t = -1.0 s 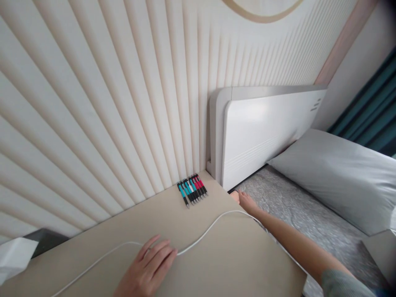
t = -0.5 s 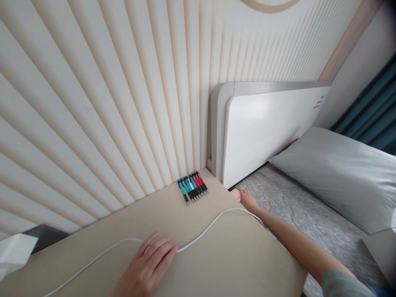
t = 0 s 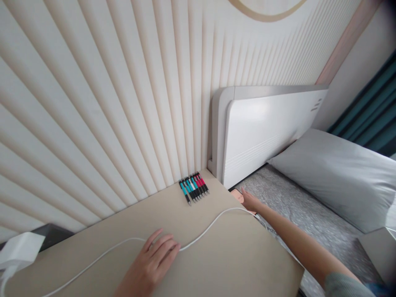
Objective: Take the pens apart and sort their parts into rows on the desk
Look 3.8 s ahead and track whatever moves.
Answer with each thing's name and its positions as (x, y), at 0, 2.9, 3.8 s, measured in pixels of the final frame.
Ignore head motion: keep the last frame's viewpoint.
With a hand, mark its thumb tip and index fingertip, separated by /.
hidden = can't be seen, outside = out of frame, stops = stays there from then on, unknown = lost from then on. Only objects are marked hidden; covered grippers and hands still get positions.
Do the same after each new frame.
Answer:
bunch of red and teal pens: (194, 188) outside outside
white pen barrel: (193, 184) hidden outside
left hand: (172, 259)/(183, 249) outside outside
right hand: (237, 203)/(241, 187) outside outside

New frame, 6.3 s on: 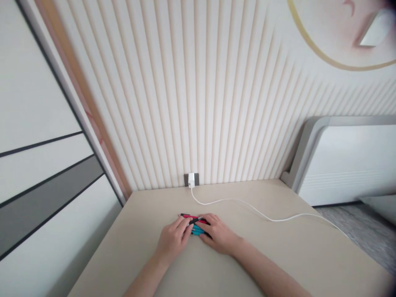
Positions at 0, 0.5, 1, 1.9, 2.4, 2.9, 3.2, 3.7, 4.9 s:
bunch of red and teal pens: (197, 225) (176, 215) (186, 217) stops
white pen barrel: hidden (184, 223) (198, 236) (198, 237) (199, 236) (200, 235) (201, 232) hidden hidden
black pen grip section: hidden (191, 219) (203, 236) (206, 236) (205, 234) (205, 235) (207, 231) (217, 218) (230, 221)
small metal pen spring: hidden hidden hidden hidden hidden hidden hidden (207, 222) (219, 218)
left hand: (190, 225)/(192, 220) (187, 224)/(189, 219) (199, 239)/(197, 239) (199, 238)/(200, 236) (199, 238)/(199, 235) (200, 238)/(203, 233) (199, 235)/(201, 233) (194, 230)/(196, 229) (194, 230)/(194, 233)
right hand: (201, 237)/(195, 224) (189, 228)/(183, 213) (208, 234)/(208, 246) (209, 237)/(207, 238) (209, 237)/(206, 234) (210, 235)/(203, 232) (209, 231)/(207, 232) (220, 214)/(218, 218) (222, 218)/(221, 222)

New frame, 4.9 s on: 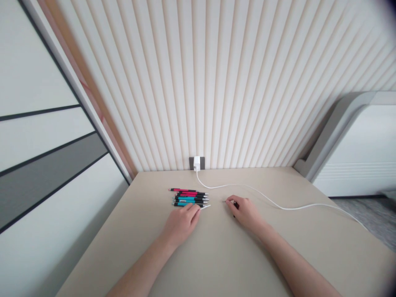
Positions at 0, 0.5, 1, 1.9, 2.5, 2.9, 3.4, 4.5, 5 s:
bunch of red and teal pens: (190, 198) (190, 198) (190, 198) (193, 198) (191, 197) (181, 196) (178, 194) (174, 195) (174, 195)
black pen grip section: (236, 205) (235, 206) (238, 204) (229, 211) (223, 216) (225, 214) (226, 214) (239, 204) (236, 202)
thin white ink refill: (205, 207) (205, 208) (206, 208) (228, 204) (220, 204) stops
left hand: (199, 211)/(198, 214) (198, 212)/(196, 218) (198, 212)/(196, 217) (200, 208)/(199, 193) (191, 202)/(193, 192) (180, 200)/(182, 191) (180, 199)/(180, 187) (218, 220)/(222, 210) (219, 219)/(220, 216)
right hand: (228, 201)/(226, 205) (228, 204)/(227, 199) (231, 202)/(230, 198) (227, 194)/(229, 208) (215, 212)/(221, 220) (220, 211)/(224, 218) (221, 212)/(223, 215) (232, 203)/(230, 197) (228, 202)/(226, 198)

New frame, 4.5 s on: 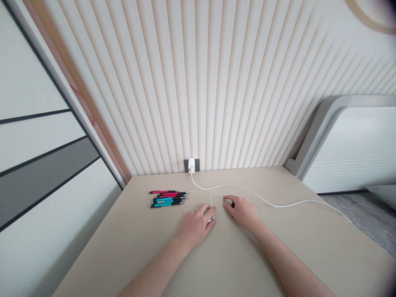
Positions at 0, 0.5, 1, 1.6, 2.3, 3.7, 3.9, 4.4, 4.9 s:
white pen barrel: hidden hidden hidden hidden (202, 208) hidden (230, 202) (232, 203) (232, 200)
black pen grip section: (233, 205) (230, 203) (228, 204) (228, 204) hidden hidden hidden (237, 199) (238, 199)
left hand: (213, 221)/(216, 211) (213, 220)/(215, 217) (213, 221)/(214, 219) (214, 220)/(214, 215) (202, 211)/(205, 206) (204, 209)/(204, 209) (199, 208)/(198, 210) (197, 208)/(195, 209) (197, 208)/(203, 205)
right hand: (226, 204)/(224, 198) (223, 203)/(220, 199) (220, 203)/(218, 199) (221, 202)/(219, 197) (207, 209)/(201, 214) unknown

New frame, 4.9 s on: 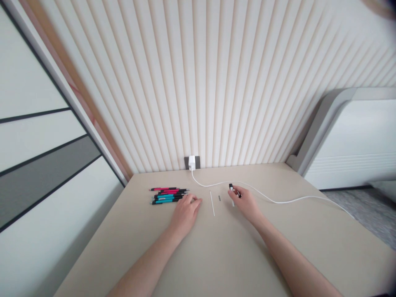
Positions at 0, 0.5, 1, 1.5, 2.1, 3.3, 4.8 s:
white pen barrel: (232, 196) (231, 196) (207, 201) (200, 201) (223, 193) (237, 195) (237, 195)
black pen grip section: (239, 195) (238, 194) hidden hidden hidden hidden (209, 208)
left hand: (198, 204)/(203, 201) (199, 204)/(203, 203) (199, 204)/(202, 202) (198, 204)/(199, 201) (197, 204)/(200, 200) (201, 206)/(205, 199) (205, 209)/(207, 210)
right hand: (229, 190)/(228, 192) (229, 192)/(229, 187) (206, 201)/(207, 199) (204, 203)/(207, 201) (228, 199)/(227, 203) (222, 196)/(221, 184) (212, 207)/(209, 210)

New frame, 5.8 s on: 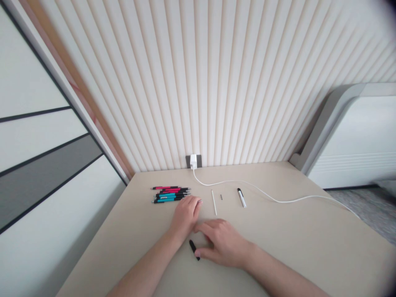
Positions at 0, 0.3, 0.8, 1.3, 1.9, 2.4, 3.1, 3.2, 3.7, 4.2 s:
black pen grip section: (194, 250) (191, 252) (213, 223) (229, 202) (224, 203) (223, 205) (225, 204) (224, 205) (223, 206) (222, 209)
left hand: (200, 202)/(202, 204) (197, 200)/(199, 201) (199, 201)/(201, 202) (215, 222)/(218, 222) (214, 221)/(217, 222) stops
right hand: (198, 255)/(196, 234) (195, 263)/(190, 250) (196, 260)/(189, 254) (226, 198)/(223, 196) (223, 202)/(221, 200) (221, 203)/(220, 201) (226, 204)/(222, 203) (225, 205)/(220, 202) (223, 207)/(218, 204) (222, 209)/(218, 209)

